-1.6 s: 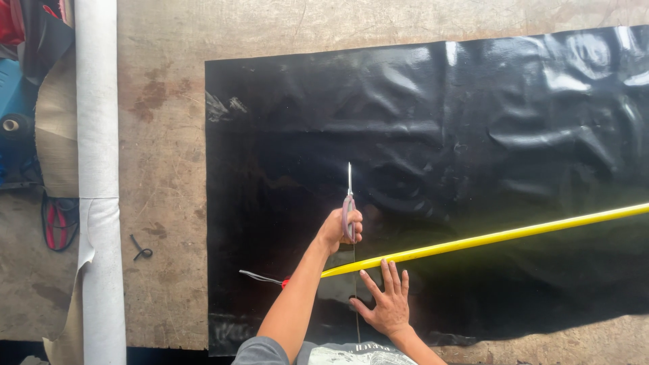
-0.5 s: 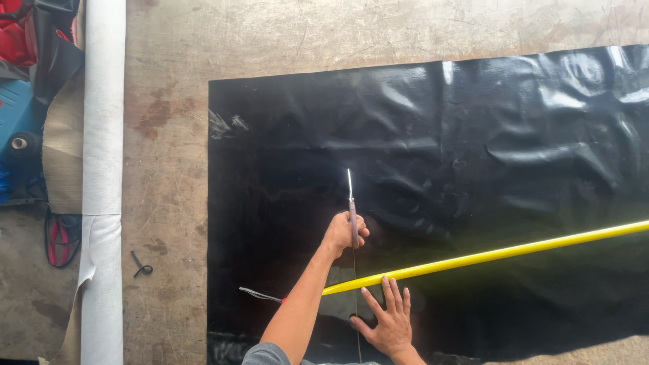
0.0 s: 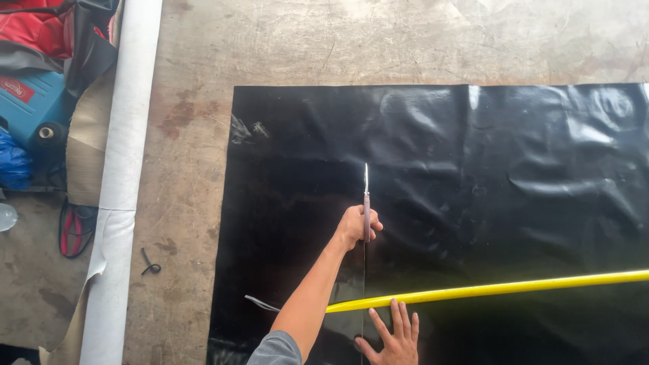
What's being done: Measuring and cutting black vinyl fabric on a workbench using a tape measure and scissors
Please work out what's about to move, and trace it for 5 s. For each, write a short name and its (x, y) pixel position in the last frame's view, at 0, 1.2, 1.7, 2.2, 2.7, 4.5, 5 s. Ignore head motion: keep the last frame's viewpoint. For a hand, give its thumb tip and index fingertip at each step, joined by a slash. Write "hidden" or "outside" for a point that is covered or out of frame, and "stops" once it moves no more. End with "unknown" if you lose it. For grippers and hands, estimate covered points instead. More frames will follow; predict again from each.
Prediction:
metal scissors: (366, 201) (366, 104) (339, 260) (219, 265) (136, 278) hidden hidden
red tape measure with yellow blade: (467, 292) (467, 292) (467, 292) (467, 292) (489, 328) hidden hidden
large black vinyl sheet: (467, 223) (467, 223) (467, 223) (467, 223) (534, 269) (599, 280) (559, 208)
short black vinyl piece: hidden hidden (292, 213) (292, 213) (216, 240) (216, 223) (216, 223)
left hand: (373, 220)/(375, 221) (376, 114)/(379, 121) (338, 275)/(325, 255) (232, 277)/(208, 278) (159, 283)/(136, 291) unknown

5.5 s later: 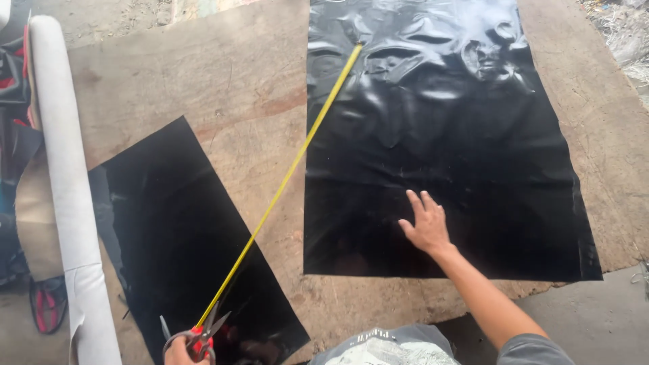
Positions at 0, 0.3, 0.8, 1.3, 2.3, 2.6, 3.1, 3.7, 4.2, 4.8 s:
metal scissors: (200, 338) (207, 328) (169, 266) (157, 225) (215, 317) (233, 328) (260, 317) (270, 325) (286, 317) (294, 320)
red tape measure with yellow blade: (276, 198) (344, 226) (325, 231) (315, 224) (291, 218) stops
large black vinyl sheet: (436, 137) (429, 145) (429, 145) (429, 145) (429, 145) (429, 145) (455, 150) (462, 157) (469, 149) (467, 160)
left hand: (207, 341)/(194, 337) (211, 340)/(202, 322) (175, 281)/(157, 271) (158, 238)/(145, 229) (232, 319)/(216, 316) (252, 323)/(236, 322) (274, 311)/(258, 314) (282, 322)/(266, 323) (294, 314)/(278, 313) (301, 315)/(285, 315)
right hand: (401, 222)/(410, 191) (356, 226)/(355, 203) (389, 213)/(392, 212) (380, 222)/(384, 218) (379, 221)/(386, 205) (411, 239)/(442, 224) (431, 245)/(467, 234) (438, 255)/(477, 246) (446, 248)/(485, 241) (447, 250)/(485, 242)

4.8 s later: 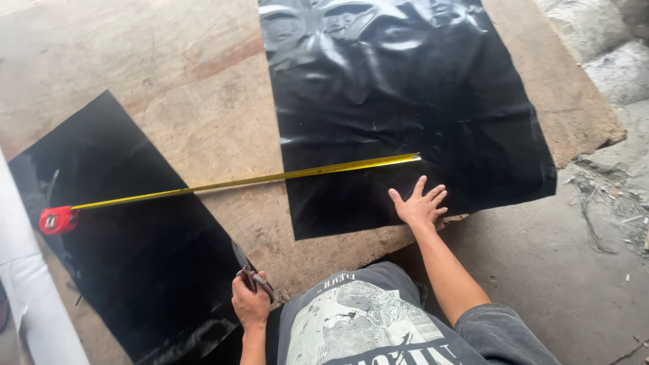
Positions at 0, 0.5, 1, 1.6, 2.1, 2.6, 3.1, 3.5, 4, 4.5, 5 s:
metal scissors: (249, 274) (254, 275) (242, 260) (242, 258) (245, 255) (245, 255) (245, 255) (245, 255) (245, 255) (244, 260) (384, 242)
red tape measure with yellow blade: (235, 184) (235, 184) (235, 184) (235, 184) (235, 184) (244, 176) (230, 165) (215, 118) (191, 112) stops
large black vinyl sheet: (401, 101) (402, 96) (399, 93) (390, 81) (396, 74) (399, 74) (399, 74) (392, 80) (395, 59) (395, 74) (395, 74)
left hand: (262, 273)/(247, 277) (266, 278)/(252, 279) (254, 271)/(237, 272) (247, 274)/(230, 270) (316, 205)/(307, 189) (307, 175)/(301, 165) (292, 158)/(287, 157) (252, 112)/(247, 111) (239, 235)/(214, 241) (258, 280)/(236, 275) (400, 261)/(395, 260)
right hand: (392, 189)/(426, 177) (391, 190)/(427, 177) (394, 189)/(427, 177) (463, 178)/(488, 167) (436, 181)/(455, 155) (436, 178)/(455, 155) (436, 177)/(455, 155) (409, 185)/(415, 155) (385, 154)/(392, 128) (407, 183)/(402, 184) (416, 184)/(413, 190)

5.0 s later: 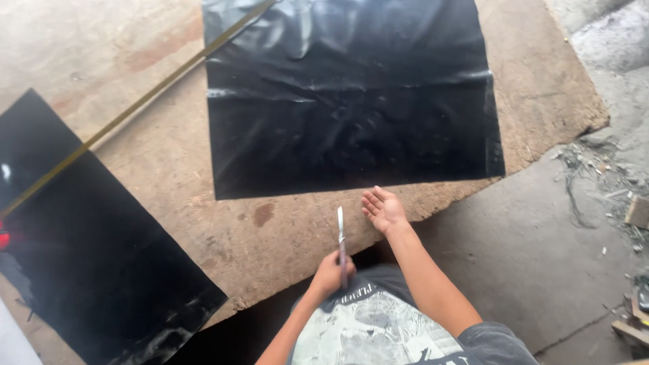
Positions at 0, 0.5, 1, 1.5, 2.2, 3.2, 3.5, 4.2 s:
metal scissors: (342, 246) (352, 211) (356, 205) (357, 206) (358, 210) (356, 202) (357, 197) (351, 164)
large black vinyl sheet: (350, 71) (347, 60) (351, 66) (354, 72) (345, 48) (347, 61) (346, 52) (349, 53)
left hand: (356, 268)/(352, 265) (367, 231)/(365, 230) (373, 225)/(369, 227) (375, 227)/(370, 229) (372, 224)/(371, 229) (374, 216)/(371, 222) (375, 211)/(373, 216) (367, 178)/(365, 183)
right hand: (375, 186)/(373, 191) (357, 181)/(357, 187) (351, 185)/(351, 186) (353, 184)/(360, 186) (355, 179)/(356, 184) (358, 176)/(356, 185) (359, 176)/(356, 190) (365, 177)/(367, 193)

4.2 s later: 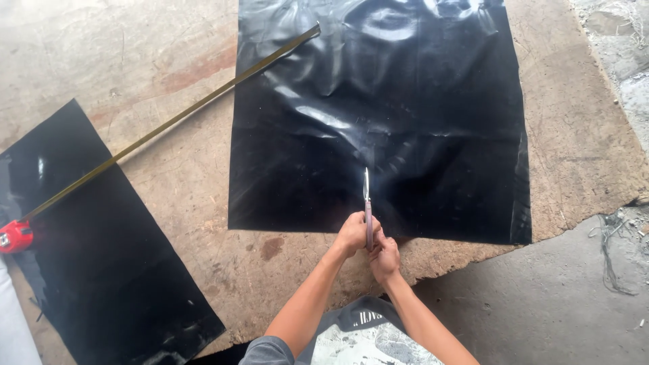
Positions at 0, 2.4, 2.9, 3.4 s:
metal scissors: (367, 208) (376, 89) (377, 89) (384, 90)
large black vinyl sheet: (377, 101) hidden (393, 82) (393, 82)
left hand: (382, 226)/(378, 230) (387, 108)/(383, 114) (389, 106)/(387, 113) (388, 112)/(383, 109)

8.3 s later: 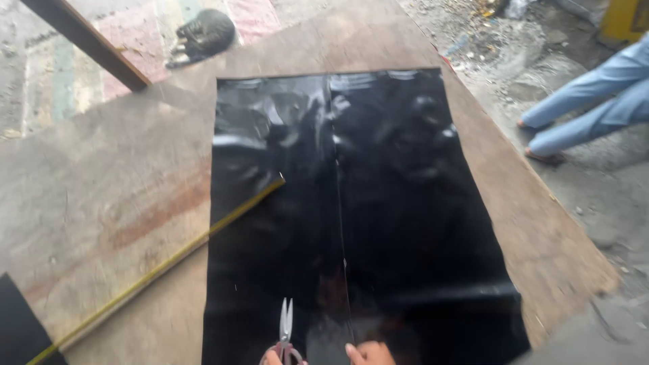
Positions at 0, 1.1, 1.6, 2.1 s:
metal scissors: (285, 337) hidden hidden outside
large black vinyl sheet: (406, 208) (424, 250) (412, 230) (407, 244)
right hand: (346, 345)/outside (381, 359)/(390, 327) (373, 246)/(382, 220) (438, 325)/(471, 311)

